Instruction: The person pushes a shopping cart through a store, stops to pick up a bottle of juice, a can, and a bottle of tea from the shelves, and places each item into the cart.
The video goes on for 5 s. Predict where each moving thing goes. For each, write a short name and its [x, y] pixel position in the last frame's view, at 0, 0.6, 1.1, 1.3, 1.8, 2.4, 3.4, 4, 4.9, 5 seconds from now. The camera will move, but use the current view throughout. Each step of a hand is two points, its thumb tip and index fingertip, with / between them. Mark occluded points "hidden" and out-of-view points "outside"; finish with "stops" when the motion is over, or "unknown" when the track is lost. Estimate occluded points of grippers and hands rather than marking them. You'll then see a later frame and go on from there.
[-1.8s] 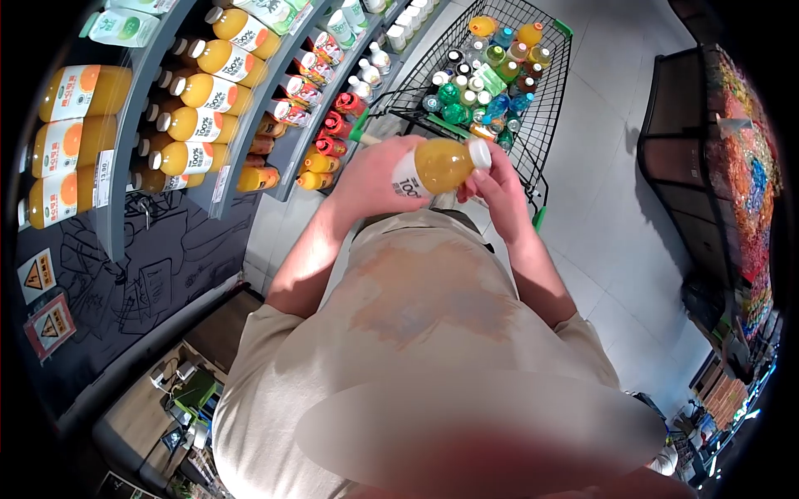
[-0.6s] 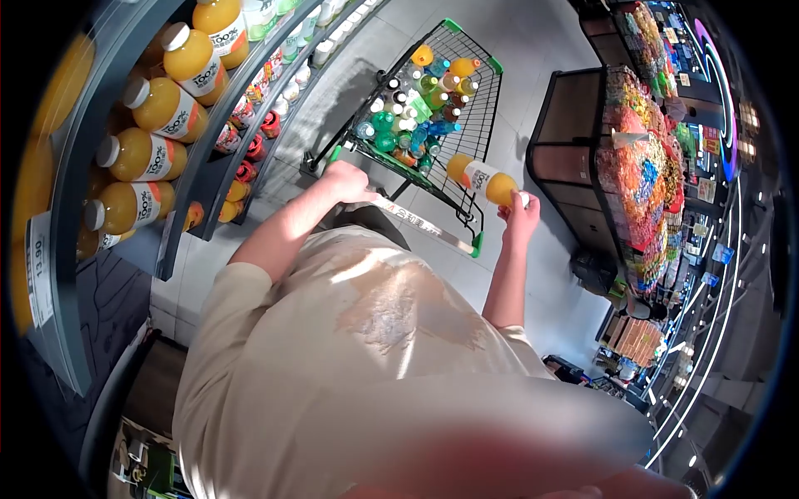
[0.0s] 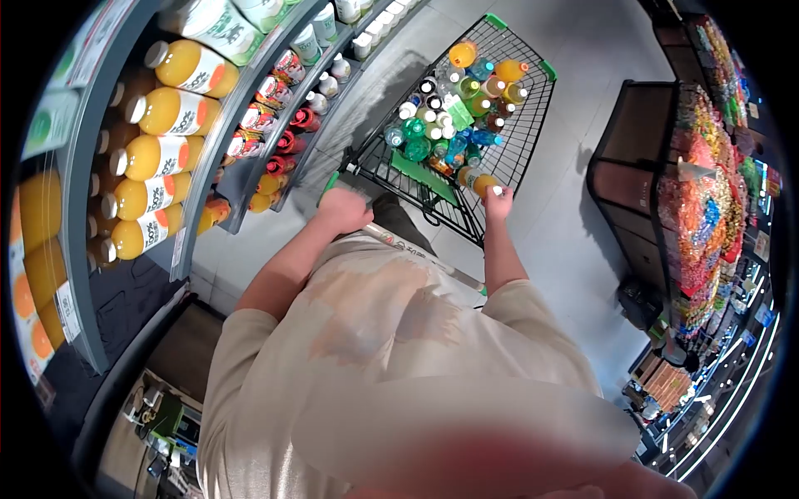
black wire shopping cart with green trim: [452, 135] [479, 119] [483, 113] [482, 111] [472, 119] [466, 118] [513, 94] [532, 63] [544, 32] [548, 32]
orange juice bottle with white label: [478, 182] [488, 141] [476, 146] [521, 82] stops
left hand: [368, 213]/[352, 216] [384, 203]/[366, 210] [385, 199]/[368, 207] [384, 198]/[367, 206] [377, 180]/[382, 165] [369, 152]/[361, 128] [414, 103]/[405, 82] [438, 61]/[430, 42] [484, 20]/[473, 9] [488, 18]/[478, 7]
right hand: [489, 185]/[497, 187] [485, 154]/[495, 158] [470, 169]/[470, 172] [467, 171]/[467, 172] [509, 232]/[520, 224] [500, 243]/[501, 249] [524, 203]/[525, 206] [535, 176]/[536, 179] [561, 136]/[563, 139] [563, 134]/[564, 137]

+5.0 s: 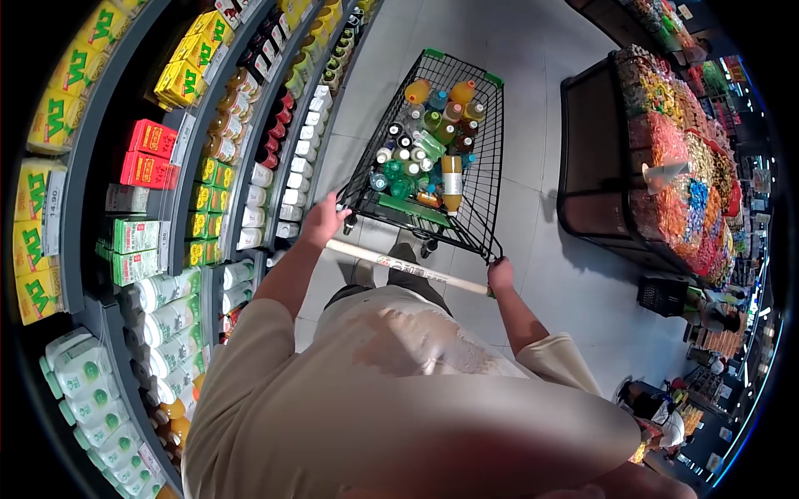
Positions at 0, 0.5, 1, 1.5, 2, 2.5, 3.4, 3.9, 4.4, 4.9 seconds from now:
black wire shopping cart with green trim: [431, 160] [455, 131] [471, 113] [466, 90] [450, 68] [444, 49] [464, 12] outside outside outside
left hand: [349, 211]/[336, 197] [366, 183]/[350, 168] [377, 159]/[360, 147] [379, 130]/[365, 120] [384, 94]/[372, 87] [393, 65]/[380, 61] [414, 27]/[400, 24] [418, 12]/[411, 2] [414, 11]/[413, 9] outside
right hand: [492, 262]/[495, 263] [505, 235]/[506, 235] [518, 212]/[516, 209] [514, 184]/[517, 186] [513, 157]/[517, 159] [516, 124]/[518, 128] [513, 65]/[520, 59] [506, 49]/[504, 46] [502, 30]/[500, 29] [499, 15]/[497, 13]

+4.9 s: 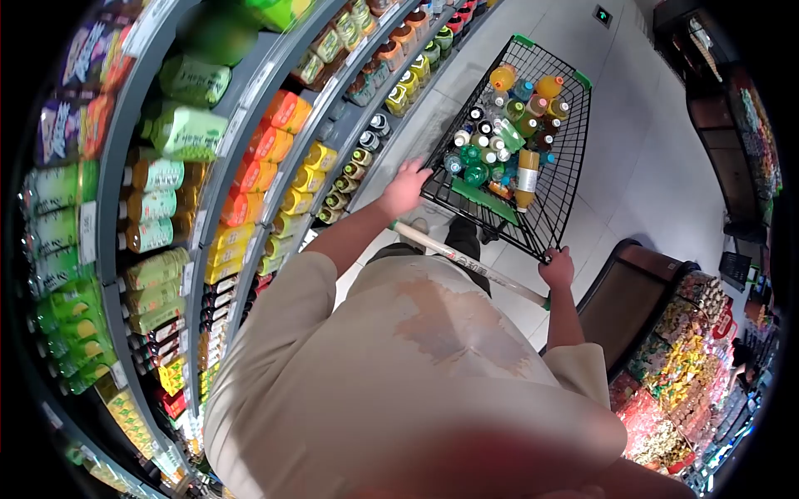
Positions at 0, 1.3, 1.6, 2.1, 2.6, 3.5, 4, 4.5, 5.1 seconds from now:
black wire shopping cart with green trim: [506, 150] [542, 53] [542, 35] [553, 17] [578, 4] outside outside outside outside
left hand: [420, 201]/[429, 172] [470, 78]/[465, 58] [475, 53]/[471, 36] [498, 30]/[492, 16] [525, 11]/outside outside outside outside outside
right hand: [544, 265]/[547, 256] [584, 157]/[586, 151] [585, 128]/[586, 123] [600, 99]/[602, 96] [624, 72]/[624, 70] [614, 39]/[613, 38] [613, 26]/[613, 26] [622, 16]/[623, 16] [629, 2]/[629, 3]

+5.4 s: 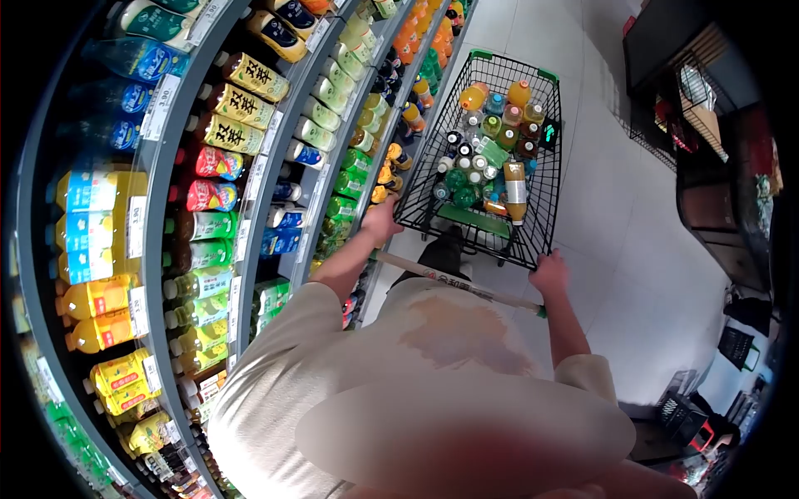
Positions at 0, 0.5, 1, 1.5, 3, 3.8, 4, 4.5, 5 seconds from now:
black wire shopping cart with green trim: [484, 162] [486, 103] [511, 58] [534, 33] outside outside outside outside outside
left hand: [400, 231]/[394, 199] [417, 162]/[410, 137] [448, 104]/[438, 84] [467, 69]/[461, 52] outside outside outside outside outside
right hand: [537, 274]/[541, 264] [549, 210]/[552, 204] [572, 147]/[575, 145] [587, 106]/[586, 102] [568, 20]/[568, 19] outside outside outside outside

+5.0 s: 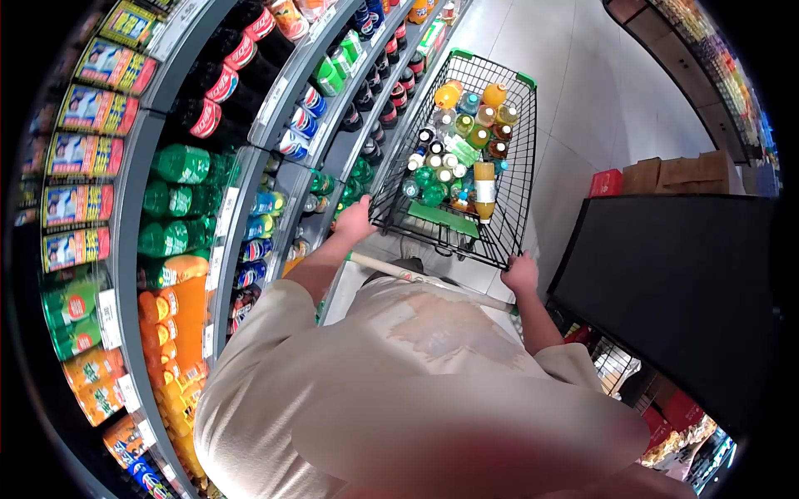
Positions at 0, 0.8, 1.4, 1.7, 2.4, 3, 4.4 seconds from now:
black wire shopping cart with green trim: [459, 162] [492, 94] [509, 60] [507, 50] [497, 41] [488, 30] [486, 32]
left hand: [375, 227]/[367, 198] [417, 140]/[410, 117] [427, 88]/[425, 82] [429, 72]/[431, 69] [441, 53]/[440, 49] [441, 52]/[441, 49] [437, 47]/[443, 53]
right hand: [507, 272]/[511, 266] [549, 185]/[549, 180] [570, 133]/[568, 131] [566, 119]/[564, 117] [556, 102]/[556, 98] outside outside

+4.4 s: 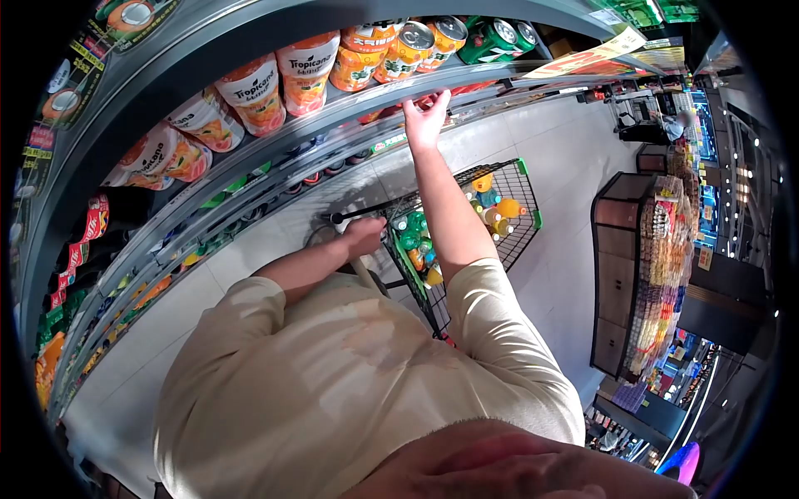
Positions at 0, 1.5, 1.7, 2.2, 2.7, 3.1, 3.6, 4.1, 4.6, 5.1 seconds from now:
black wire shopping cart with green trim: [456, 237] [469, 234] [477, 246] [477, 246] [467, 246] [466, 244] [467, 245] [464, 242] [467, 241] [444, 245]
red herbal tea can: [426, 101] [447, 258] [418, 268] [415, 283] [423, 298] [427, 293] [398, 261] [391, 259] [401, 262] [401, 262]
left hand: [384, 222]/[384, 231] [388, 234]/[395, 212] [437, 264]/[439, 245] [460, 291]/[462, 274] [405, 264]/[412, 252] [390, 263]/[399, 253] [390, 266]/[402, 253] [390, 265]/[399, 254] [389, 255]/[399, 244] [376, 248]/[384, 238]
right hand: [402, 94]/[430, 82] [483, 253]/[459, 240] [472, 273]/[465, 255] [472, 295]/[467, 280] [466, 294]/[453, 289] [459, 288]/[453, 288] [425, 262]/[430, 269] [418, 258]/[425, 264] [416, 277]/[419, 276] [418, 305]/[419, 301]

